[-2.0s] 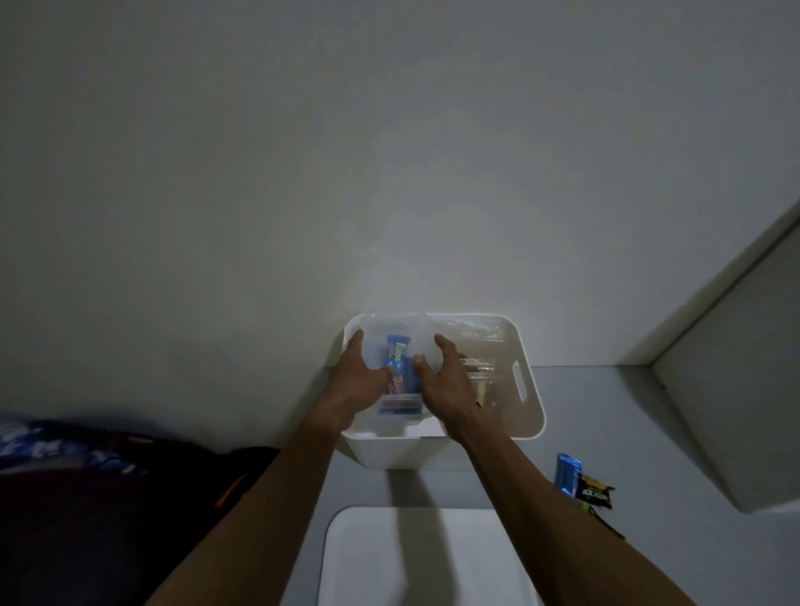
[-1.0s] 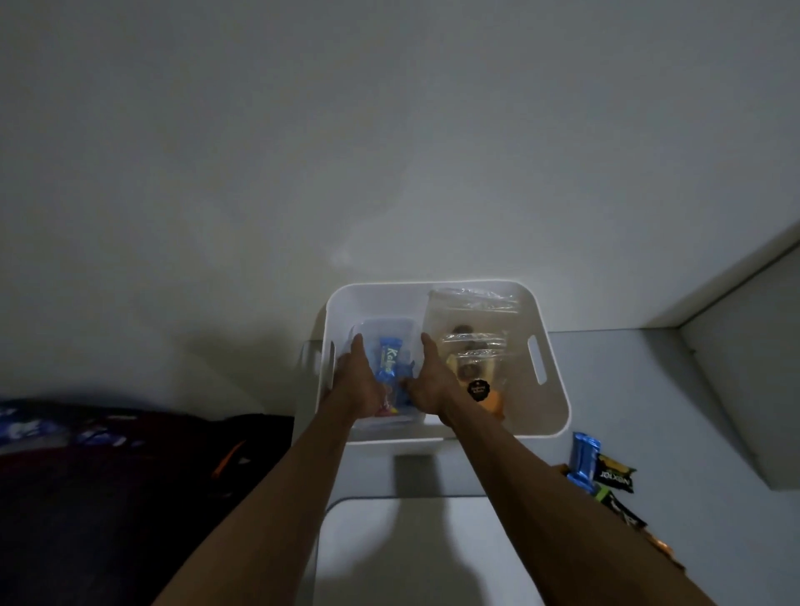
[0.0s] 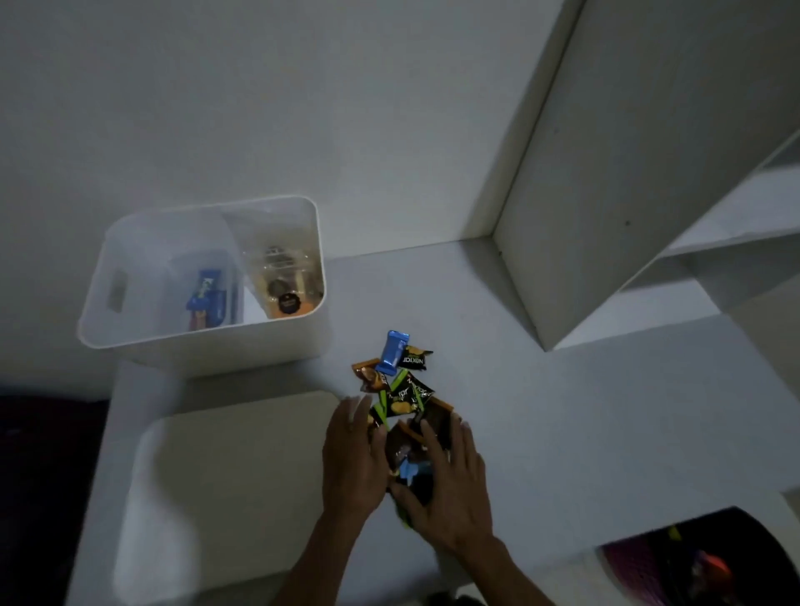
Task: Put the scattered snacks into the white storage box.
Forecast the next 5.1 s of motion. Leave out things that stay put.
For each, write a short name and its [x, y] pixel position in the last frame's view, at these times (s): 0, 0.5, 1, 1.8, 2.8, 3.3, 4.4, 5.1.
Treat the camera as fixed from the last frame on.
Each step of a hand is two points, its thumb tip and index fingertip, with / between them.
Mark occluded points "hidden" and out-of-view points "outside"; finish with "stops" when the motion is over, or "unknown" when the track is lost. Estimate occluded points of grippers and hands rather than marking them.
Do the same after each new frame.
handful of dark and orange snack packets: [379, 431] [389, 429] [394, 426] [404, 426] [212, 297] [200, 267] hidden hidden
handful of brown, light blue and green snack packets: [422, 447] [441, 431] [456, 407] [451, 397] [309, 256] [273, 273] hidden hidden
black and green snack packets: [405, 385] [405, 385] [405, 385] [405, 385] [405, 385] [405, 385] [405, 373] [420, 353]
left hand: [377, 425]/[367, 402] [406, 451]/[393, 426] [405, 437]/[395, 420] [416, 424]/[397, 419] [236, 278]/[233, 277] [231, 255]/[226, 253] [388, 345]/[391, 336] [397, 356]/[380, 352]
right hand: [393, 480]/[425, 420] [423, 467]/[436, 410] [427, 442]/[438, 387] [456, 410]/[449, 388] [300, 254]/[304, 220] [261, 251]/[280, 231] [396, 382]/[419, 350] [414, 350]/[427, 345]

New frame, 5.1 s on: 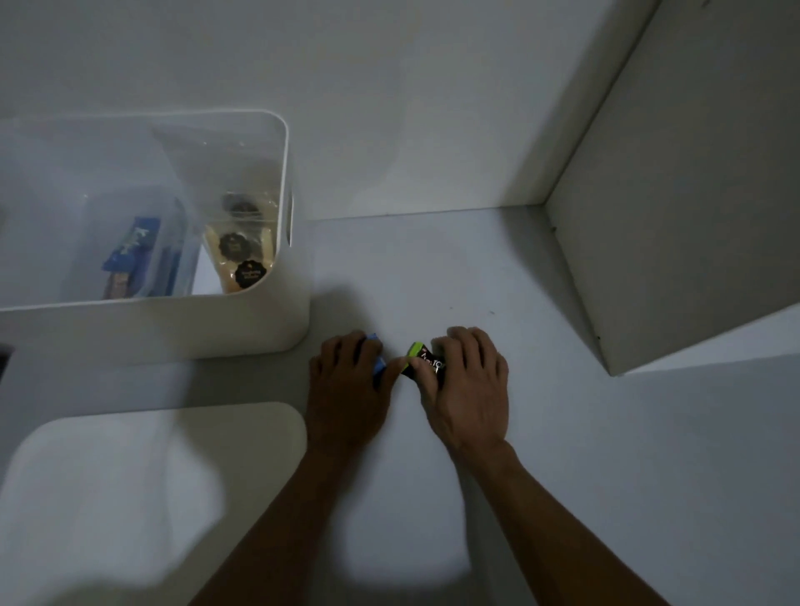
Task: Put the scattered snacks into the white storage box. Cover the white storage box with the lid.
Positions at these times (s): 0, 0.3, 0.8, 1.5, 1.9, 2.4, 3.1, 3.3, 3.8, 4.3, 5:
white storage box lid: [144, 519] [144, 519] [144, 519] [144, 519] [144, 519] [144, 519] [144, 519] [133, 551] [129, 576] outside [26, 223]
blue and orange snack packets: [371, 356] [365, 364] [358, 379] outside [102, 261] hidden hidden hidden hidden hidden hidden
black and green snack packets: [428, 360] [416, 361] [443, 372] [117, 103] [148, 264] hidden hidden hidden hidden hidden hidden
left hand: [395, 362]/[373, 353] [389, 356]/[365, 364] [389, 361]/[364, 339] outside outside/[119, 200] outside outside [26, 596]/outside outside outside outside
right hand: [420, 357]/[440, 350] [416, 358]/[429, 331] [442, 367]/[469, 330] [122, 98]/[179, 41] [152, 140]/[204, 129] [106, 140]/[182, 99] outside/[282, 559] [213, 593]/[290, 524] outside/[291, 557] outside [76, 236]/[246, 190]

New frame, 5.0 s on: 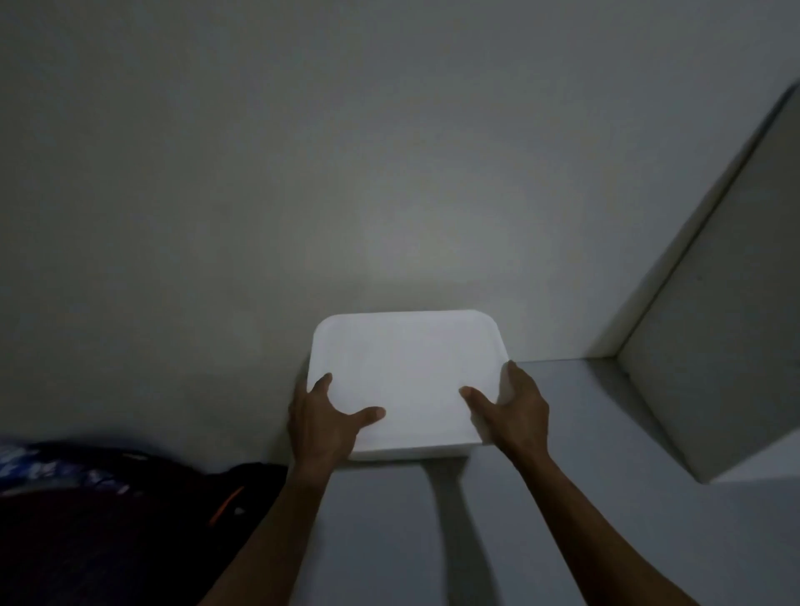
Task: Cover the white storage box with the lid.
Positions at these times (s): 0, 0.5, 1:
left hand: [384, 409]/[326, 375] [386, 384]/[334, 362] [381, 381]/[333, 362]
right hand: [465, 388]/[513, 366] [460, 368]/[499, 353] [463, 366]/[499, 349]

